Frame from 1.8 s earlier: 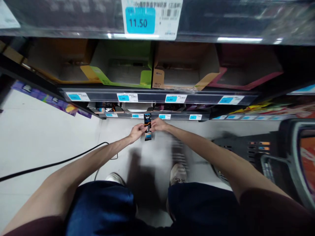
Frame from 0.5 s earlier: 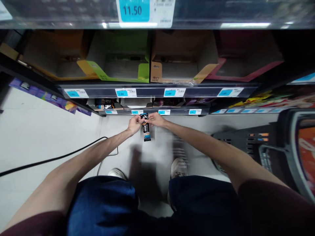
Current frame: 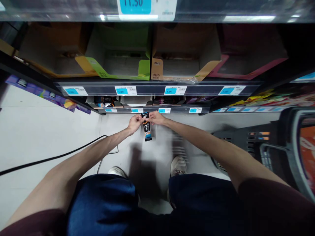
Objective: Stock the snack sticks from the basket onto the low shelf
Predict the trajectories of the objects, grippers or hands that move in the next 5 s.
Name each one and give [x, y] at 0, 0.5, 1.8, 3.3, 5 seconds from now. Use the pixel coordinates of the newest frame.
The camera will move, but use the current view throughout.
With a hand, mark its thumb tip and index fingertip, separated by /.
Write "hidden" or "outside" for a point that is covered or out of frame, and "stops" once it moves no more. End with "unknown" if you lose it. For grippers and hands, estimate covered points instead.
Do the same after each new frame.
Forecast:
left hand: [148, 118]/[141, 120] [151, 133]/[148, 129] [150, 133]/[149, 127] [152, 131]/[151, 130] unknown
right hand: [143, 122]/[148, 120] [143, 117]/[149, 116] [143, 117]/[146, 119] [144, 111]/[147, 119] [145, 111]/[148, 119]

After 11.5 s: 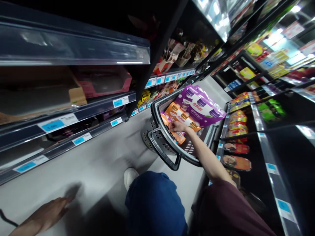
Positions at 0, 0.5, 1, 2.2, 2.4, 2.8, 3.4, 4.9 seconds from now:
black snack stick packet: hidden [170, 122] [82, 148] [64, 175] [64, 176] [64, 175] [65, 178] [65, 180]
right hand: [170, 133]/[170, 130] [169, 121]/[173, 120] [78, 160]/[76, 142] [65, 177]/[68, 172] [72, 176]/[68, 172] [71, 176]/[69, 171] [60, 179]/[70, 172] [61, 173]/[69, 172]

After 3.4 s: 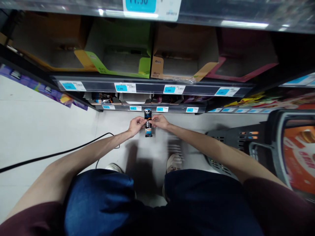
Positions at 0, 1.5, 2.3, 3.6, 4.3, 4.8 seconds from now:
left hand: [148, 120]/[145, 121] [149, 120]/[146, 121] [148, 120]/[146, 120] [149, 129]/[146, 126] stops

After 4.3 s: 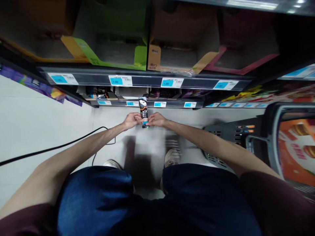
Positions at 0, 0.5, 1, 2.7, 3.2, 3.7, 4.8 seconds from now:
black snack stick packet: [144, 113] [144, 114] [144, 114] [144, 116] [144, 117] [145, 117] [145, 120]

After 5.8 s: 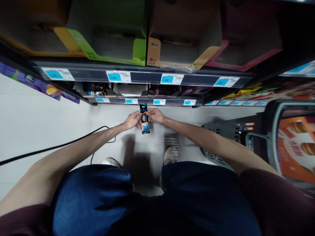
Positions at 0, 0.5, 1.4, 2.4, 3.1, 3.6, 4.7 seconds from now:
left hand: [144, 113]/[142, 117] [146, 121]/[141, 117] [145, 116]/[143, 118] [142, 113]/[141, 116] stops

